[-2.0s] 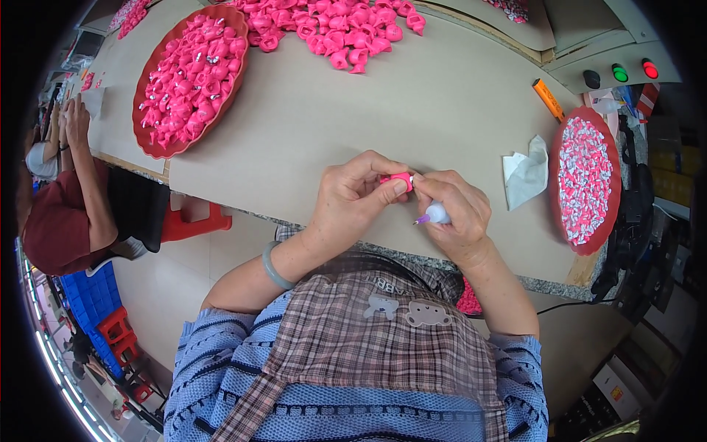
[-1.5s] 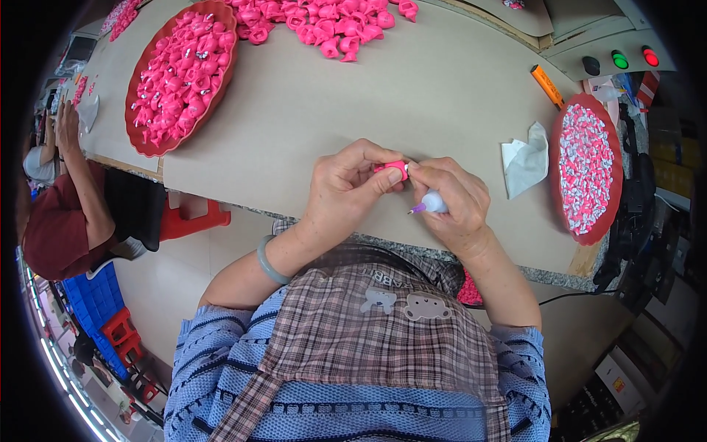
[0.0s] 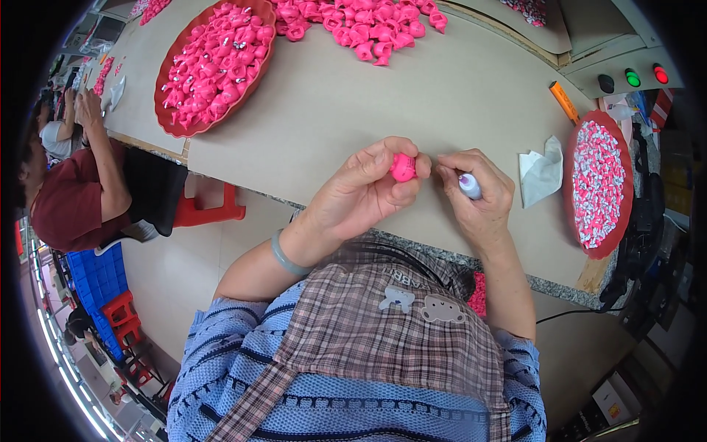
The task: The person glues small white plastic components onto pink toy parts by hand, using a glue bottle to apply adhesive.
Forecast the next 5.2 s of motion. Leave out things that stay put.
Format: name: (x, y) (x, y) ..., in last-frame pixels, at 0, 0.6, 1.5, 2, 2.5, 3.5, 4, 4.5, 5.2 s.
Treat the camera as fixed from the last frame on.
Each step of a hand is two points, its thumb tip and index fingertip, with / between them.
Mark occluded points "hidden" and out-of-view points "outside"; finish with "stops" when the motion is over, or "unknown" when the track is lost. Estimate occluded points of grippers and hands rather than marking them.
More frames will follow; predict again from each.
pink toy part: (403, 168) (345, 129) hidden hidden hidden hidden hidden hidden hidden
glue bottle with purple nozzle: (470, 186) (472, 188) (463, 184) (461, 184) (462, 183) (477, 170) (496, 165) (496, 180) (488, 189)
pink toy part: (363, 52) (363, 52) (363, 52) (362, 62) (352, 64) (399, 143) (407, 163) stops
left hand: (376, 145)/(413, 151) (329, 127)/(354, 108) (362, 65)/(362, 47) (362, 73)/(367, 53) (355, 76)/(362, 52) (390, 131)/(413, 128) (395, 155)/(415, 141) (388, 155)/(410, 142) unknown
right hand: (446, 171)/(446, 160) (447, 172)/(449, 164) (443, 175)/(443, 164) (441, 176)/(441, 165) (442, 175)/(442, 164) (465, 176)/(475, 140) (484, 170)/(498, 133) (502, 184)/(522, 134) (491, 199)/(519, 144)

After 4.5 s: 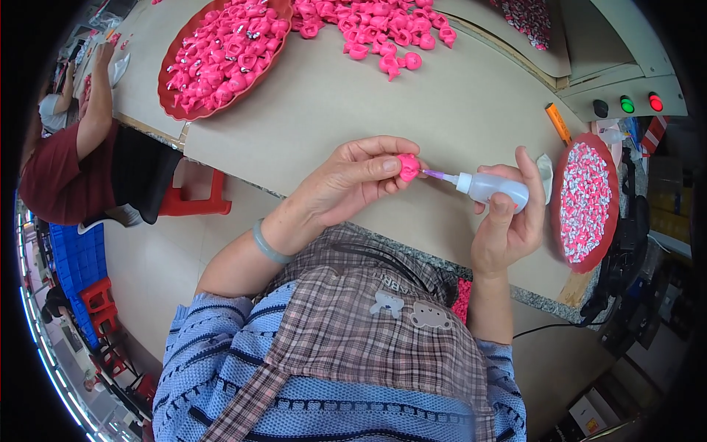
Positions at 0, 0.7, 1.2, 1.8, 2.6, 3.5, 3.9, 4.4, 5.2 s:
glue bottle with purple nozzle: (492, 189) (485, 197) (483, 197) (483, 195) (486, 197) (483, 200) (481, 201) (483, 197) (503, 179)
right hand: (499, 192)/(519, 148) (487, 205)/(516, 157) (485, 205)/(515, 159) (478, 204)/(510, 163) (483, 207)/(516, 163) (481, 208)/(511, 163) (472, 209)/(506, 168) (470, 204)/(507, 167) (496, 179)/(516, 154)

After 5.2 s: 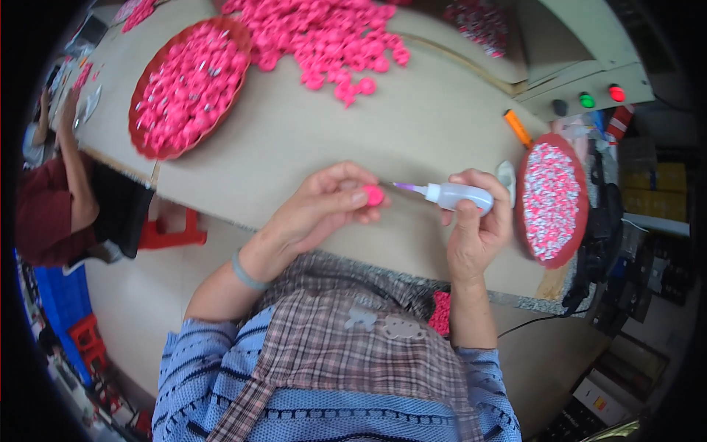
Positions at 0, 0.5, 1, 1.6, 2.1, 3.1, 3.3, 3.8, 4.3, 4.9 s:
glue bottle with purple nozzle: (458, 197) (495, 67) (475, 36) (474, 33) (475, 36) (432, 214) (431, 218) (427, 224) (434, 229) (414, 237)
pink toy part: (372, 196) (371, 205) (371, 205) (371, 204) (369, 201) (382, 203) stops
left hand: (361, 194)/(374, 183) (362, 204)/(372, 192) (363, 205)/(377, 195) (363, 210)/(382, 192) (360, 202)/(383, 188) (375, 198)/(388, 190) (377, 200)/(389, 192) (383, 205)/(391, 196) stops
right hand: (451, 198)/(470, 170) (475, 71)/(482, 67) (468, 36)/(476, 34) (467, 37)/(469, 26) (470, 40)/(471, 29) (393, 211)/(397, 192) (392, 215)/(394, 196) (388, 216)/(392, 199) (396, 217)/(403, 202) (399, 213)/(401, 200)

